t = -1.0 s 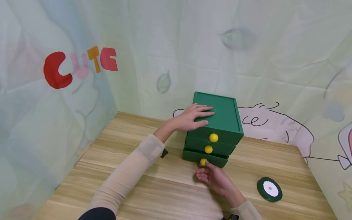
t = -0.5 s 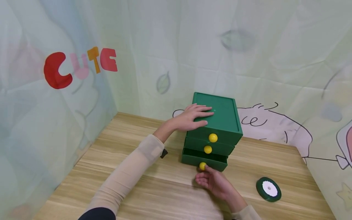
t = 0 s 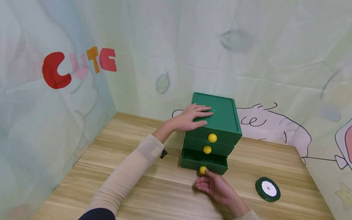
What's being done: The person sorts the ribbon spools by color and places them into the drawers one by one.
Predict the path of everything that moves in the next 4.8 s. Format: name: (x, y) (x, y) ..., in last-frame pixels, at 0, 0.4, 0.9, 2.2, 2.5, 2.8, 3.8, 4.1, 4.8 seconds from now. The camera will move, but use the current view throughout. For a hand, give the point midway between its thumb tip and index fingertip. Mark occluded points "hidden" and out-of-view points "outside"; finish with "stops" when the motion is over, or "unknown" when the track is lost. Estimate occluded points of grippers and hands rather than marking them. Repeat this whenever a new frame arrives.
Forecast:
green bottom drawer with yellow knob: (204, 161) (204, 163) (204, 165) (203, 170) stops
right hand: (194, 170) (194, 174) (194, 178) (192, 187) (192, 189) (192, 190) (211, 194) (225, 189) (254, 178)

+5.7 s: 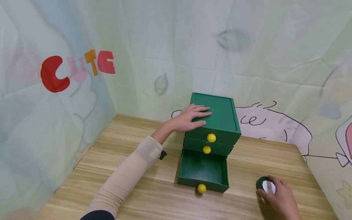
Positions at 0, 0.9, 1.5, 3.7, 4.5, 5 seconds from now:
dark green ribbon spool with white center: (267, 187) (262, 182) (244, 175) (204, 168) (201, 174) (201, 174)
right hand: (256, 181) (250, 176) (231, 170) (192, 166) stops

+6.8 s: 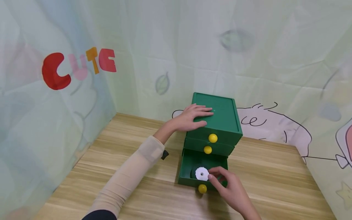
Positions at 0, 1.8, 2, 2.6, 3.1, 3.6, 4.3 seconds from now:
right hand: (200, 173) (196, 194) (195, 194) (191, 192) (191, 190) (191, 187) (192, 184)

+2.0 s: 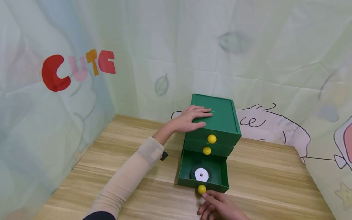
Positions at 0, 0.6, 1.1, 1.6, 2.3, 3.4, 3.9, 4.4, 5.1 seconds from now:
green bottom drawer with yellow knob: (203, 172) (203, 172) (203, 172) (203, 171) (203, 170) (204, 166) (203, 164) (204, 162) (203, 158)
right hand: (194, 195) (191, 193) (191, 190) (191, 188) (191, 185) (193, 177) (192, 172) (192, 168) (194, 162)

